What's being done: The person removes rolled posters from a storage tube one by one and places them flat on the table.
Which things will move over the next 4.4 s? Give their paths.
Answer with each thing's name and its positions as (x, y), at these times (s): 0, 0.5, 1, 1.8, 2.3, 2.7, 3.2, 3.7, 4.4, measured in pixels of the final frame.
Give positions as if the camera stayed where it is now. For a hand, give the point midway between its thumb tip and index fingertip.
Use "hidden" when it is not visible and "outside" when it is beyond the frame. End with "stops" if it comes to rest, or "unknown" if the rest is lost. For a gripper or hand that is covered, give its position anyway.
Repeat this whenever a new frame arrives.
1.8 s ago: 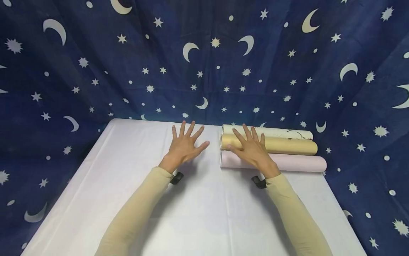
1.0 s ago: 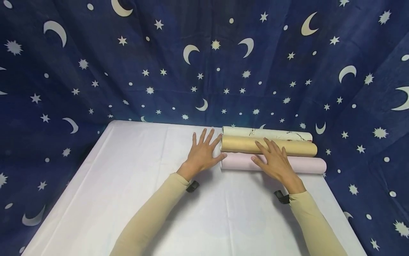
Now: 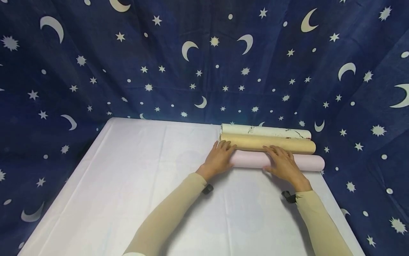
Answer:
pink storage tube: (272, 161) (271, 160) (267, 162) (238, 164) (232, 165) stops
left hand: (237, 156) (236, 158) (227, 158) (197, 164) (192, 165) (188, 157) (173, 160) (179, 161) (181, 161)
right hand: (266, 158) (265, 160) (257, 162) (229, 165) (223, 166) (215, 164) (203, 166) stops

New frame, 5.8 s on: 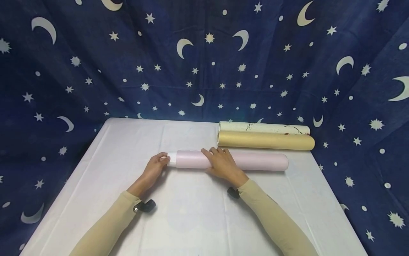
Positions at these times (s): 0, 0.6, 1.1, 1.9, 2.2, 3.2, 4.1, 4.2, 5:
pink storage tube: (232, 161) (236, 161) (241, 161) (247, 162) (250, 161) (259, 162) (268, 164) (271, 164) (273, 158)
poster with two photos: (172, 159) (173, 158) (173, 158) (173, 157) (173, 156) (172, 155) (167, 152) (162, 149) (161, 147)
left hand: (170, 158) (166, 156) (162, 155) (156, 154) (152, 153) (141, 150) (124, 148) (119, 147) (119, 147)
right hand: (205, 161) (209, 160) (213, 160) (220, 160) (222, 160) (231, 160) (241, 161) (243, 161) (247, 156)

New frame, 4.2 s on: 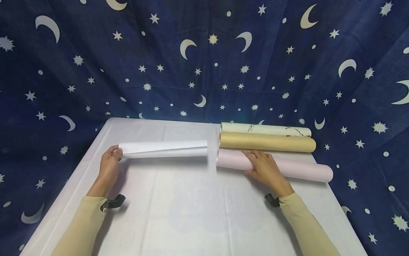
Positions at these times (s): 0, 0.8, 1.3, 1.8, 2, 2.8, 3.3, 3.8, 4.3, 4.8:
pink storage tube: (274, 166) (275, 160) (275, 154) (272, 150) (271, 146) stops
poster with two photos: (164, 149) (163, 147) (164, 148) (167, 150) (168, 150) (180, 153) (196, 152) (207, 150) (212, 154) (213, 161)
left hand: (121, 148) (121, 147) (122, 148) (124, 148) (125, 149) (137, 146) (156, 140) (171, 136) (177, 136) (176, 136)
right hand: (245, 162) (249, 158) (249, 153) (248, 149) (247, 146) (242, 142) (230, 149) (225, 155) (228, 156) (233, 154)

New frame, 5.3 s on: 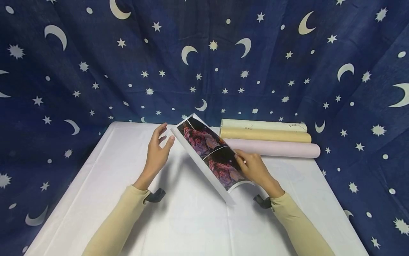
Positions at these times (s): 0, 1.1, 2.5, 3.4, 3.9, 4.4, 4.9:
poster with two photos: (209, 155) (208, 143) (206, 153) (204, 153) (203, 155) (198, 152) (188, 151)
left hand: (171, 130) (194, 144) (180, 149) (176, 151) (174, 151) (170, 149) (161, 148)
right hand: (236, 154) (232, 148) (232, 153) (234, 151) (234, 151) (226, 150) (215, 149)

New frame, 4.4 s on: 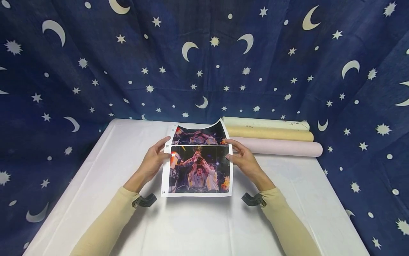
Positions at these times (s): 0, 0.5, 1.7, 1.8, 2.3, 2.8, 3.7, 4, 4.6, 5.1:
poster with two photos: (199, 151) (188, 150) (145, 145) (142, 144) (133, 144) (132, 144) (129, 145) (126, 146) stops
left hand: (171, 147) (161, 146) (122, 140) (120, 139) (110, 140) (108, 142) (114, 123) (130, 122) (163, 137) (187, 148)
right hand: (227, 149) (216, 147) (171, 145) (168, 145) (159, 146) (158, 148) (180, 144) (186, 142) (211, 150) (234, 148)

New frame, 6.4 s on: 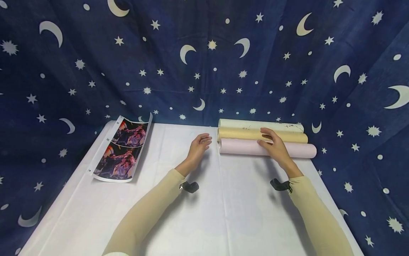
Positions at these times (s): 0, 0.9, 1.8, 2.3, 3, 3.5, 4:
yellow storage tube: (263, 135) (263, 135) (268, 131) (271, 130) (272, 135) (267, 148) (259, 160)
left hand: (211, 138) (219, 133) (230, 119) (231, 118) (222, 131) (216, 146) (208, 158)
right hand: (261, 134) (254, 131) (260, 129) (260, 127) (255, 135) (250, 148) (242, 161)

